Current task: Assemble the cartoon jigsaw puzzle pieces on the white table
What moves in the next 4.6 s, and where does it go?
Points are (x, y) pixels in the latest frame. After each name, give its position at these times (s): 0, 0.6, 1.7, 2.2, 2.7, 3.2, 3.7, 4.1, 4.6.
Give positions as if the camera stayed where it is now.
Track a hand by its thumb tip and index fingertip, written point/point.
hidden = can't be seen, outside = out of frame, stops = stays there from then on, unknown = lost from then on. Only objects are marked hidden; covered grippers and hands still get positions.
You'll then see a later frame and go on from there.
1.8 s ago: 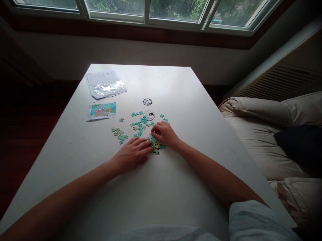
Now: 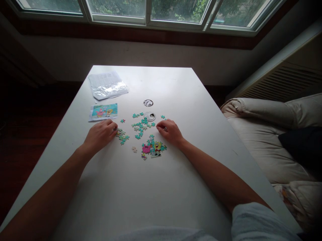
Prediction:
teal and pink puzzle piece: (116, 131) (116, 130) (144, 139) (151, 131) (150, 137) (150, 137) (151, 133) (151, 137) (164, 126)
left hand: (116, 131)/(117, 129) (117, 129)/(116, 129) (144, 139)/(142, 139) (151, 166)/(157, 156) (150, 164)/(156, 158) (150, 164)/(156, 158) (149, 163)/(156, 157) stops
right hand: (159, 128)/(158, 129) (161, 125)/(160, 127) (146, 138)/(147, 139) (153, 132)/(151, 132) (152, 135)/(150, 137) (151, 136)/(151, 137) (154, 134)/(151, 135) (155, 137)/(152, 139) (170, 122)/(166, 120)

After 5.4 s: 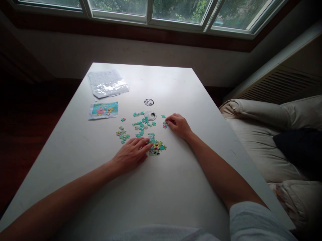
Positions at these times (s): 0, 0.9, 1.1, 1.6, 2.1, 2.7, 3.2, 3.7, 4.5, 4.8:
partly assembled cartoon puzzle: (155, 146) (154, 144) (154, 144) (154, 144) (154, 144) (154, 144) (153, 146) (146, 150) stops
left hand: (145, 154)/(153, 145) (130, 141)/(132, 139) (132, 142)/(130, 141) (131, 141)/(134, 139) (130, 143)/(132, 144) (132, 140)/(134, 138) (131, 140)/(133, 139) (135, 139)/(136, 138) (137, 140)/(138, 140) (137, 140)/(138, 141)
right hand: (169, 122)/(166, 122) (169, 122)/(166, 122) (169, 122)/(166, 122) (169, 122)/(167, 122) (168, 122)/(166, 123) (165, 124)/(163, 126) (154, 139)/(154, 135) (146, 154)/(143, 138) (145, 157)/(141, 140) (145, 157)/(141, 140)

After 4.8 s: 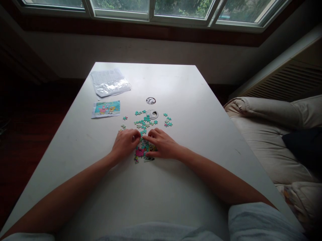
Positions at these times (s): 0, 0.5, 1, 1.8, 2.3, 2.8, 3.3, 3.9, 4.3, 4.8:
partly assembled cartoon puzzle: (146, 151) (145, 151) (149, 151) (157, 148) (151, 150) (153, 150) (150, 143) (148, 142) stops
light green puzzle piece: (140, 139) (140, 140) (143, 138) (150, 136) (144, 139) hidden hidden hidden hidden hidden
pink and tan puzzle piece: (136, 161) (136, 161) (136, 161) (138, 152) (137, 136) stops
left hand: (138, 139)/(140, 139) (140, 138)/(139, 140) (135, 134)/(136, 134) (137, 151)/(135, 152) (135, 134)/(137, 136) (145, 147)/(147, 147) (153, 161)/(159, 153) (151, 160)/(157, 152) (151, 159)/(157, 151) (150, 160)/(155, 154)
right hand: (147, 155)/(142, 139) (146, 153)/(143, 143) (149, 145)/(146, 141) (154, 137)/(154, 138) (151, 140)/(147, 139) (161, 128)/(154, 128) (150, 122)/(148, 122) (140, 118)/(140, 119) (138, 120)/(139, 119) (142, 120)/(138, 119)

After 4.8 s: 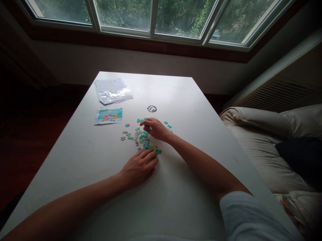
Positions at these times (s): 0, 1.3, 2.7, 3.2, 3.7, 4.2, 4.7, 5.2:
teal puzzle piece: (142, 126) (154, 141) (155, 141) (154, 141) (153, 141) (152, 139) (150, 141) (150, 141)
right hand: (145, 128)/(141, 127) (156, 142)/(153, 141) (157, 141)/(155, 141) (157, 141)/(154, 141) (156, 141)/(153, 142) (155, 140)/(152, 139) (153, 141)/(150, 142) (153, 141)/(150, 142)

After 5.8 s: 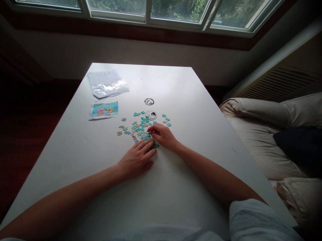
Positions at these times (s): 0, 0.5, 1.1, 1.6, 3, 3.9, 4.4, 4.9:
teal puzzle piece: (148, 132) (150, 135) (150, 136) (151, 133) (153, 137) (152, 139) stops
left hand: (151, 162)/(157, 153) (151, 162)/(156, 152) (151, 161)/(156, 152) (152, 162)/(156, 153) (153, 165)/(157, 158) (152, 164)/(156, 157) (152, 164)/(156, 157) (148, 153)/(151, 150)
right hand: (153, 133)/(148, 133) (154, 136)/(150, 135) (152, 137)/(150, 137) (154, 133)/(150, 132) (156, 136)/(152, 136) (155, 140)/(149, 138) (153, 141)/(155, 138) (154, 142)/(154, 139)

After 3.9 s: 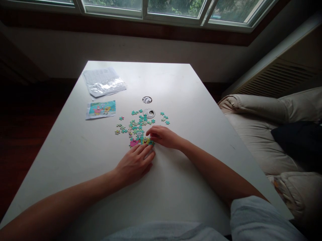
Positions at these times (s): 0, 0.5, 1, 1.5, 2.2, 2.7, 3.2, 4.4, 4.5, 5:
partly assembled cartoon puzzle: (141, 141) (142, 140) (143, 139) (144, 143) (149, 142) stops
left hand: (150, 163)/(155, 155) (150, 162)/(155, 155) (146, 152)/(150, 148) (130, 132)/(131, 130) (131, 133)/(129, 135) (131, 133)/(131, 134) (127, 132)/(132, 130) (130, 133)/(132, 132) (132, 136)/(136, 134) (133, 137)/(134, 137)
right hand: (153, 138)/(147, 137) (151, 140)/(154, 137) (152, 141)/(152, 137) (154, 138)/(154, 137) (159, 137)/(158, 136) (158, 130)/(158, 131) stops

